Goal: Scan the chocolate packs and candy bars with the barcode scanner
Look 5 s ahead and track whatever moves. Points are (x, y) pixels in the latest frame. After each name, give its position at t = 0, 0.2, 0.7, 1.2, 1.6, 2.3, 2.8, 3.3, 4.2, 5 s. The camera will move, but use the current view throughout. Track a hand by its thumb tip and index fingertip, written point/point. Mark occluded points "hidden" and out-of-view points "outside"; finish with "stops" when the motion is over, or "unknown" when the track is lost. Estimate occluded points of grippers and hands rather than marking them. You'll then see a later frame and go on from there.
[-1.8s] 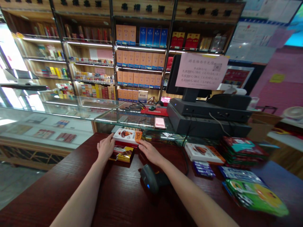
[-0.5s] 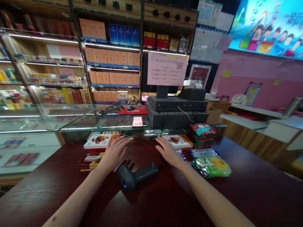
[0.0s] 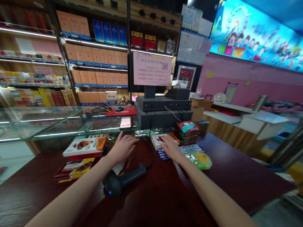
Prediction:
thick white and orange Dove chocolate box: (162, 139) (162, 139) (164, 140) (163, 140) (156, 143) (147, 145) (134, 142) (125, 142) (124, 141) (123, 146)
left hand: (134, 145)/(139, 141) (142, 146)/(147, 141) (158, 149)/(160, 142) (156, 145)/(157, 145) (146, 148)/(149, 147) (133, 151)/(140, 142) (119, 151)/(121, 137) (107, 157)/(114, 146) (102, 160)/(113, 149) (101, 156)/(107, 144)
right hand: (161, 144)/(160, 137) (165, 144)/(164, 137) (169, 144)/(168, 138) (166, 148)/(164, 142) (166, 145)/(166, 139) (157, 149)/(157, 141) (146, 150)/(145, 139) (143, 149)/(138, 139) (142, 149)/(138, 140) (142, 150)/(140, 139)

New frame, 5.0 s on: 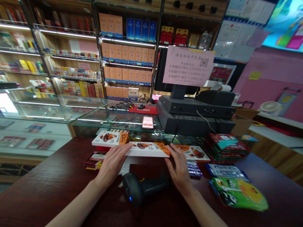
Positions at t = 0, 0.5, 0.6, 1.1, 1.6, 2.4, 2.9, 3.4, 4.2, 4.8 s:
thick white and orange Dove chocolate box: (148, 149) (147, 154) (147, 154) (149, 152) (147, 153) (141, 154) (144, 157) (144, 154) (141, 149) (141, 148)
left hand: (125, 155)/(132, 144) (127, 153)/(129, 145) (128, 153)/(130, 145) (132, 160)/(131, 139) (131, 156)/(132, 141) (130, 159)/(136, 147) (136, 163)/(145, 152) (133, 160)/(135, 153) (131, 155)/(133, 152) (129, 155)/(133, 152)
right hand: (168, 158)/(167, 146) (167, 156)/(166, 148) (168, 155)/(166, 148) (169, 152)/(167, 146) (166, 154)/(165, 147) (161, 158)/(160, 147) (153, 165)/(149, 158) (157, 162)/(152, 156) (154, 170)/(150, 159) (148, 197)/(139, 176)

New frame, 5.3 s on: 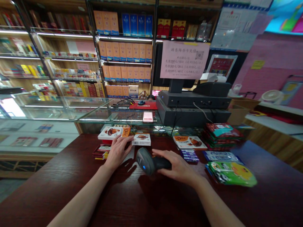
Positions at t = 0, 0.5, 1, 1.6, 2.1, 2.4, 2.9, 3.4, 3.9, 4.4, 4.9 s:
thick white and orange Dove chocolate box: (142, 139) (142, 139) (142, 139) (142, 140) (142, 140) (144, 141) (148, 145) (147, 142) (147, 139) (148, 137) (145, 131)
black handheld barcode scanner: (151, 163) (155, 162) (151, 166) (146, 173) stops
left hand: (132, 145)/(134, 138) (131, 144)/(133, 136) (132, 145)/(133, 137) (132, 145)/(138, 139) (133, 146)/(138, 141) (133, 146)/(137, 140) (132, 144)/(135, 140) (128, 142)/(132, 135) (130, 141)/(131, 132) (135, 147)/(131, 131) (130, 142)/(127, 132)
right hand: (159, 171)/(152, 151) (163, 170)/(155, 151) (159, 175)/(151, 156) (154, 180)/(145, 160) (156, 168)/(149, 155) (162, 155)/(159, 145) (165, 149)/(165, 139) (164, 148)/(162, 140) (163, 149)/(162, 140) (165, 148)/(165, 137) (161, 150)/(161, 135)

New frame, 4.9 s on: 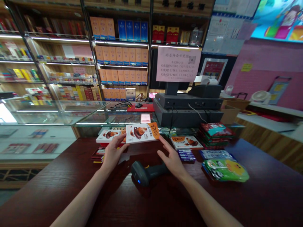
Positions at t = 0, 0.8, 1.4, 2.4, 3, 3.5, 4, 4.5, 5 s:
thick white and orange Dove chocolate box: (143, 132) (121, 127) (111, 132) stops
left hand: (129, 144)/(126, 135) (103, 135)/(107, 132) (90, 136)/(96, 135) (92, 137)/(97, 136) (95, 137)/(98, 134) (95, 137)/(97, 134) stops
right hand: (159, 151)/(159, 136) (132, 146)/(133, 132) (120, 141)/(121, 136) (120, 141)/(120, 137) (121, 140)/(122, 137) (120, 141)/(120, 137) stops

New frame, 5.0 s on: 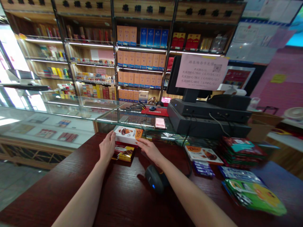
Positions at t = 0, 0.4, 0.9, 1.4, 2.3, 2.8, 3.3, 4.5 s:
slim white and orange Dove chocolate box: (204, 154) (204, 154) (204, 154) (204, 154) (204, 154) (204, 154) (200, 153) (194, 151)
left hand: (113, 133)/(114, 131) (113, 133)/(114, 132) (113, 133)/(112, 131) (124, 135)/(126, 131) (162, 145)/(165, 143) (181, 152)/(184, 145) (193, 159)/(196, 147) (186, 157)/(193, 143)
right hand: (137, 142)/(135, 139) (137, 142)/(136, 139) (138, 143)/(137, 138) (153, 146)/(150, 140) (189, 152)/(185, 146) (200, 156)/(197, 149) (209, 159)/(206, 152) (209, 159)/(208, 152)

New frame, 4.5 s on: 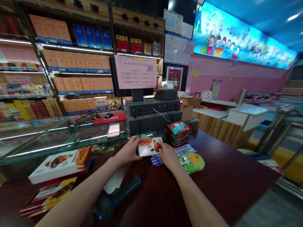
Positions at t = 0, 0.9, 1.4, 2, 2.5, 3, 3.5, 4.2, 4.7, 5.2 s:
slim white and orange Dove chocolate box: (151, 146) (129, 150) (121, 155) (120, 152) (121, 153) (122, 159) (114, 162) (102, 159) stops
black handheld barcode scanner: (115, 199) (115, 199) (115, 199) (115, 199) (115, 199) (115, 199) (115, 199) (116, 200) (116, 199) (128, 181)
left hand: (140, 158)/(144, 142) (113, 165)/(110, 142) (101, 172)/(94, 150) (99, 170)/(95, 156) (97, 168)/(97, 160) (94, 168)/(97, 162) (98, 171)/(105, 163) (101, 167)/(95, 158) (100, 168)/(98, 161) (97, 170)/(99, 160)
right hand: (161, 149)/(160, 143) (143, 158)/(142, 144) (138, 161)/(137, 147) (139, 160)/(137, 151) (139, 158)/(137, 152) (138, 157)/(137, 152) (137, 162)/(135, 150) (120, 211)/(109, 183) (124, 202)/(106, 190) (134, 188)/(120, 172)

